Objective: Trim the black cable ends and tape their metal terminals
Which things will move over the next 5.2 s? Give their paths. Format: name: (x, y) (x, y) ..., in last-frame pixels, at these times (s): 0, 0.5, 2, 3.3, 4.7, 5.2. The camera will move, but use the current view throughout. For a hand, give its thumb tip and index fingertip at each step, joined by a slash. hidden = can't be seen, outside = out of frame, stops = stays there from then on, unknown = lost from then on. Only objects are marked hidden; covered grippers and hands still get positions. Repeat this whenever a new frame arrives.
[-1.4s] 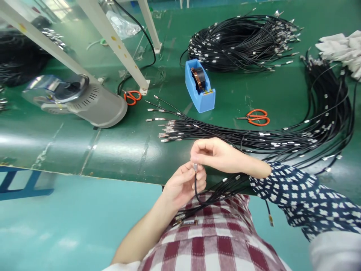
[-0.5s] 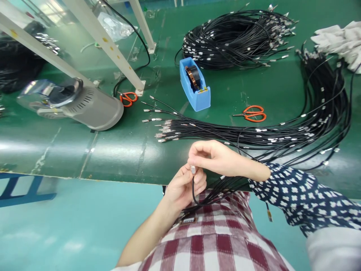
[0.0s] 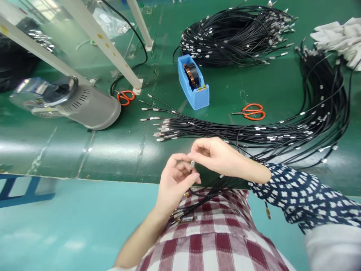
orange-handled scissors: (251, 112) (251, 112) (235, 169) (237, 173) (240, 176) (240, 176)
black cable with metal terminals: (193, 190) (202, 186) (202, 172) (204, 177) stops
left hand: (200, 172)/(190, 160) (203, 164)/(203, 160) (209, 171)/(211, 172) (206, 176)/(211, 175) stops
right hand: (187, 155)/(195, 162) (202, 159)/(212, 163) (233, 168)/(246, 169) (239, 166)/(253, 171) (242, 169)/(257, 174) (241, 168)/(256, 174)

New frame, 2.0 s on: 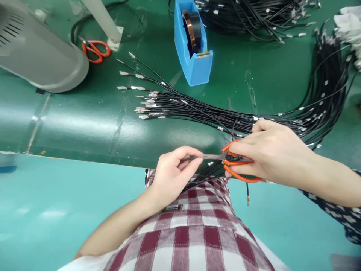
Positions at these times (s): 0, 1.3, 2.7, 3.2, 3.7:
orange-handled scissors: (231, 160) (233, 165) (235, 168) stops
black cable with metal terminals: (192, 160) (193, 165) (195, 166) stops
right hand: (228, 158)/(241, 160) (234, 156)/(248, 163) (236, 159)/(252, 167) stops

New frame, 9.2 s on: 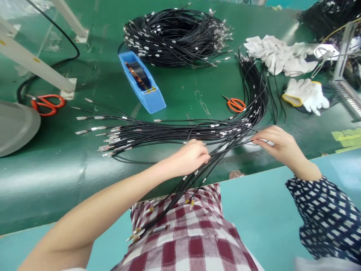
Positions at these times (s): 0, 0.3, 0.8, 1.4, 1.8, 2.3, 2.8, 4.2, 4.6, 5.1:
black cable with metal terminals: (228, 148) (217, 153) (175, 173) (175, 181) (175, 182) (173, 182) (171, 182) (175, 181) (177, 181) (181, 180)
left hand: (209, 155)/(206, 165) (161, 166)/(157, 175) (133, 189)/(140, 178) (118, 191)/(127, 199) (124, 192)/(127, 205) (126, 184)/(129, 200) (122, 178)/(128, 195) (121, 175)/(128, 183) (128, 179)/(130, 191) (118, 178)/(124, 190)
right hand: (254, 141)/(252, 141) (263, 141)/(263, 139) unknown

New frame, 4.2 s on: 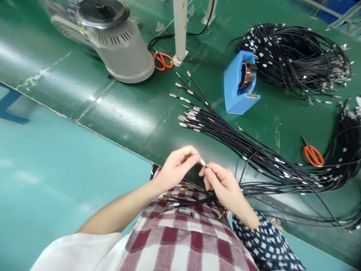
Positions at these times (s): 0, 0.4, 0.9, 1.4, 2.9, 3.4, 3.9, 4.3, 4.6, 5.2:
orange-handled scissors: (312, 154) (312, 154) (312, 154) (312, 154) (230, 187) (229, 189) (227, 191) (228, 190) (230, 192) (231, 192)
black cable with metal terminals: (248, 196) (250, 197) (253, 198) (252, 198) (230, 197) (230, 199) (232, 202) stops
left hand: (200, 155)/(197, 164) (201, 161)/(195, 171) (197, 155)/(192, 167) (196, 159)/(193, 170) (203, 167)/(202, 166) (203, 168)/(203, 167) (204, 169)/(204, 169) (204, 168)/(205, 168) (205, 170)/(205, 170) (206, 170)/(204, 171)
right hand: (205, 169)/(201, 179) (199, 168)/(202, 181) (207, 177)/(205, 181) (201, 171)/(198, 168) (224, 186)/(239, 191) (223, 184)/(236, 194) (222, 187)/(236, 194) (224, 189)/(239, 195) (223, 190)/(238, 195) (222, 191)/(242, 199)

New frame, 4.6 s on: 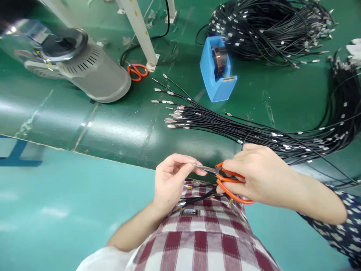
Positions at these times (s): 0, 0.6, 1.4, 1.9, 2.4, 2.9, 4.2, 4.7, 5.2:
orange-handled scissors: (227, 178) (228, 178) (229, 177) (229, 178) (232, 174) (275, 105) hidden (273, 101) (273, 101)
black cable with metal terminals: (226, 188) (227, 188) (227, 187) (228, 188) (236, 187) (246, 179) hidden (207, 158) (233, 175)
small piece of yellow tape: hidden hidden hidden hidden hidden hidden (57, 69) (131, 121) (232, 148)
left hand: (195, 163)/(195, 164) (196, 163)/(194, 165) (198, 163)/(195, 164) (199, 164)/(195, 165) (199, 162)/(196, 163) (203, 157)/(203, 155) unknown
right hand: (221, 178)/(236, 180) (220, 179)/(241, 182) (222, 178)/(241, 181) (222, 178)/(241, 181) (221, 170)/(239, 174) (277, 107)/(276, 106) (41, 57)/(52, 67) (117, 109)/(140, 136) (233, 130)/(228, 160)

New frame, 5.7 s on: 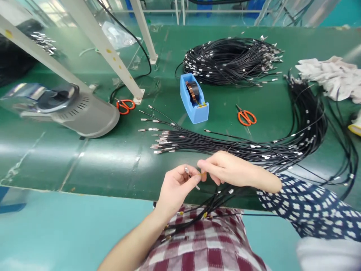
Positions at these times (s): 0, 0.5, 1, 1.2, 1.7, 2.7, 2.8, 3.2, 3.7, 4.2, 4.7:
black cable with metal terminals: (217, 199) (216, 197) (217, 203) (217, 205) (216, 206) (213, 205) (213, 205) stops
small piece of yellow tape: (202, 172) (199, 172) (200, 174) (198, 176) (197, 176) (196, 176) (196, 177) (197, 176) (194, 177) stops
left hand: (202, 173)/(198, 178) (198, 172)/(197, 173) (201, 176)/(195, 164) (202, 178)/(199, 165) (202, 179)/(200, 165) (197, 176)/(198, 171) (197, 176)/(198, 171) (197, 177)/(194, 169) (201, 181)/(196, 187) (200, 180)/(199, 189) (202, 183)/(197, 187)
right hand: (196, 163)/(204, 182) (199, 171)/(199, 173) (198, 173)/(202, 175) (197, 175)/(201, 178) (197, 176)/(202, 180) (195, 177)/(200, 182) (195, 177)/(200, 181) (196, 175)/(199, 181) (194, 177)/(196, 180) (194, 177)/(198, 179) (193, 183)/(198, 182)

